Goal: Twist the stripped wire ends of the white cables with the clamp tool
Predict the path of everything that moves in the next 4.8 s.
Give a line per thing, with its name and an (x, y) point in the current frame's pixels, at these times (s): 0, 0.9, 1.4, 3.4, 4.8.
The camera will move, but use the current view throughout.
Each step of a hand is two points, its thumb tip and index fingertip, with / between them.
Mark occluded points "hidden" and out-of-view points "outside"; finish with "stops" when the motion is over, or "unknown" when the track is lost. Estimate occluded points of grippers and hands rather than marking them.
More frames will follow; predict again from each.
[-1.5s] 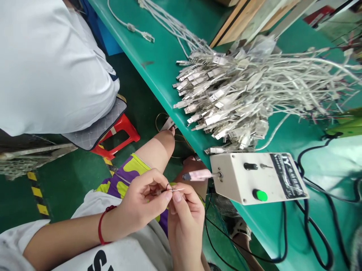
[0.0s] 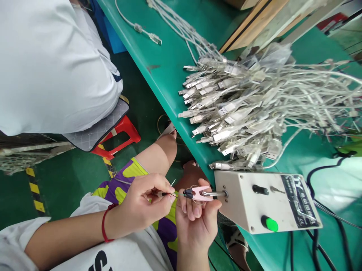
white USB cable with stripped ends: (163, 193) (166, 194) (165, 210) (166, 209) (169, 197)
left hand: (173, 195)/(170, 197) (176, 197)/(173, 196) (169, 211)/(168, 215) (169, 212)/(171, 213) (172, 196)/(174, 198)
right hand: (218, 195)/(199, 182) (203, 200)/(188, 199) (175, 210)/(170, 204) (174, 214)/(172, 211) (204, 205)/(192, 207)

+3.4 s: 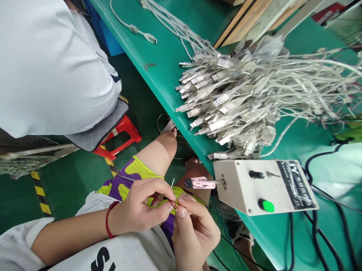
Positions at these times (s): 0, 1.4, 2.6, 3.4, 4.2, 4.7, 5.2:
white USB cable with stripped ends: (169, 199) (170, 188) (172, 194) (169, 188) (166, 187) (167, 181) (170, 183)
left hand: (171, 202)/(173, 202) (173, 187)/(176, 188) (170, 203)/(172, 206) (171, 195)/(171, 199) (171, 189)/(171, 190) (171, 181)/(173, 183) (176, 183)/(176, 185)
right hand: (176, 205)/(174, 201) (205, 195)/(194, 198) (178, 186)/(175, 201) (176, 186)/(170, 187) unknown

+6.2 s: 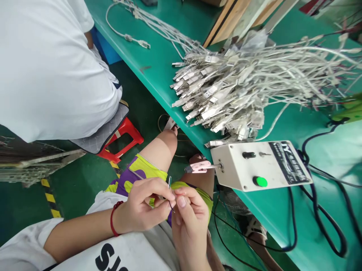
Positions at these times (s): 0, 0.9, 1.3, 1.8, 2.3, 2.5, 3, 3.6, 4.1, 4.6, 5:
white USB cable with stripped ends: (169, 199) (168, 174) (170, 174) (168, 178) (166, 186) (165, 185) (166, 171) (169, 172) (167, 172) (166, 181) (173, 197)
left hand: (172, 199)/(173, 202) (175, 177)/(175, 176) (177, 177)/(177, 177) (174, 176)/(174, 177) (172, 186)/(170, 189) (172, 185)/(171, 187) (174, 171)/(172, 174) (177, 172)/(176, 175) (175, 173)/(174, 174) (174, 181)/(171, 184) (174, 205)/(175, 213)
right hand: (180, 194)/(176, 193) (217, 166)/(198, 160) (216, 166)/(197, 160) (181, 184)/(169, 183) (176, 183)/(171, 183) (185, 177)/(177, 177) (214, 167)/(196, 161) (218, 169)/(194, 160) (199, 186)/(184, 190) (183, 184)/(177, 183) (177, 202)/(180, 199)

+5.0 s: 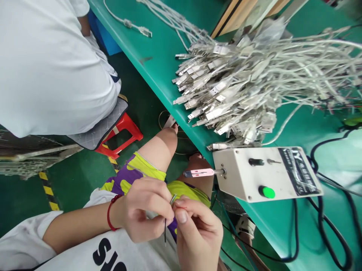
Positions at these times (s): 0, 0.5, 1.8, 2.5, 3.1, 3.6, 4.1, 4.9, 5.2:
white USB cable with stripped ends: (170, 203) (172, 233) (179, 218) (180, 215) (177, 210) (165, 207) (170, 212) (180, 202) (174, 202)
left hand: (170, 213)/(171, 221) (171, 250)/(172, 259) (173, 237)/(184, 244) (172, 233)/(180, 241) (170, 227)/(176, 238) (168, 218)/(169, 227) (171, 224)/(172, 231) (175, 227)/(178, 226) (175, 212)/(173, 218)
right hand: (174, 209)/(177, 205) (184, 238)/(180, 231) (190, 220)/(186, 216) (191, 215)/(188, 213) (187, 212)/(184, 209) (209, 231)/(213, 228) (206, 234)/(216, 235) (192, 206)/(190, 205) (199, 194)/(195, 195)

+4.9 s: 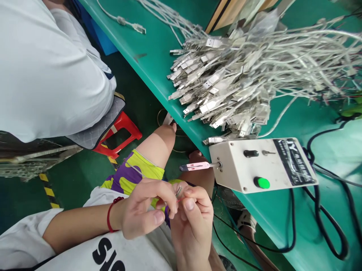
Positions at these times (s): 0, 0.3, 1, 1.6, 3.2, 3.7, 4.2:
white USB cable with stripped ends: (176, 195) (170, 195) (170, 195) (160, 229) hidden hidden hidden
left hand: (170, 219)/(174, 218) (171, 205)/(170, 211) (171, 212)/(169, 217) (157, 258)/(155, 263) unknown
right hand: (188, 199)/(186, 198) (195, 187)/(191, 188) (181, 200)/(177, 198) (173, 235)/(171, 234) unknown

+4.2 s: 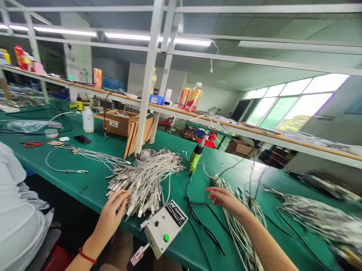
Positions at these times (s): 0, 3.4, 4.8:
left hand: (124, 198)/(130, 193) outside outside

